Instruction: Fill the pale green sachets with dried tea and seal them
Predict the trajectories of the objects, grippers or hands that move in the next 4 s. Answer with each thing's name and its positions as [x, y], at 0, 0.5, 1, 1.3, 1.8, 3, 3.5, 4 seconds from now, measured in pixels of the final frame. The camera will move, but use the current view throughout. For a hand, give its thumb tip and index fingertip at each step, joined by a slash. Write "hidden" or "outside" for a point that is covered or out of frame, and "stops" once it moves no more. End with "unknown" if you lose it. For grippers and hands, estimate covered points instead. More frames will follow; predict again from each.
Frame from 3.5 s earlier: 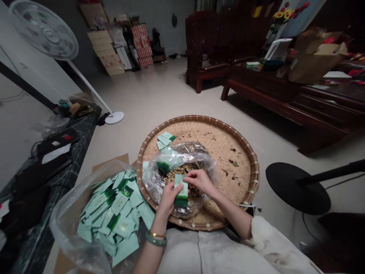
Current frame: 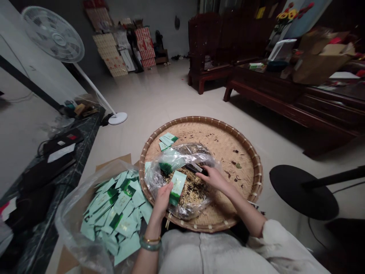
pale green sachet: [177, 187] [186, 196] hidden hidden hidden hidden hidden hidden
left hand: [175, 183]/[179, 186] [184, 187]/[187, 195] [164, 169]/[166, 166] [166, 165]/[166, 168] [185, 189]/[184, 183] [179, 186]/[178, 185] [176, 183]/[179, 182] [186, 192]/[187, 178]
right hand: [196, 174]/[199, 170] [185, 176]/[188, 183] [191, 172]/[188, 180] [192, 174]/[189, 182] [188, 175]/[186, 168] [193, 180]/[189, 180] [187, 187]/[184, 188] [187, 179]/[182, 186]

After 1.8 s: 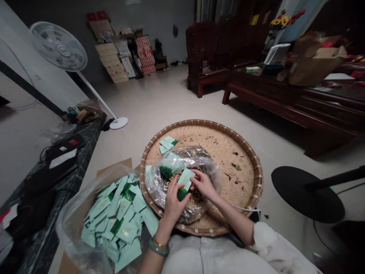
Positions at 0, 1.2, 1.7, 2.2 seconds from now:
left hand: [186, 192]/[184, 186] [179, 189]/[179, 188] [177, 186]/[179, 185] [186, 195]/[187, 180]
right hand: [188, 178]/[186, 171] [193, 182]/[189, 183] [187, 189]/[184, 190] [187, 182]/[182, 189]

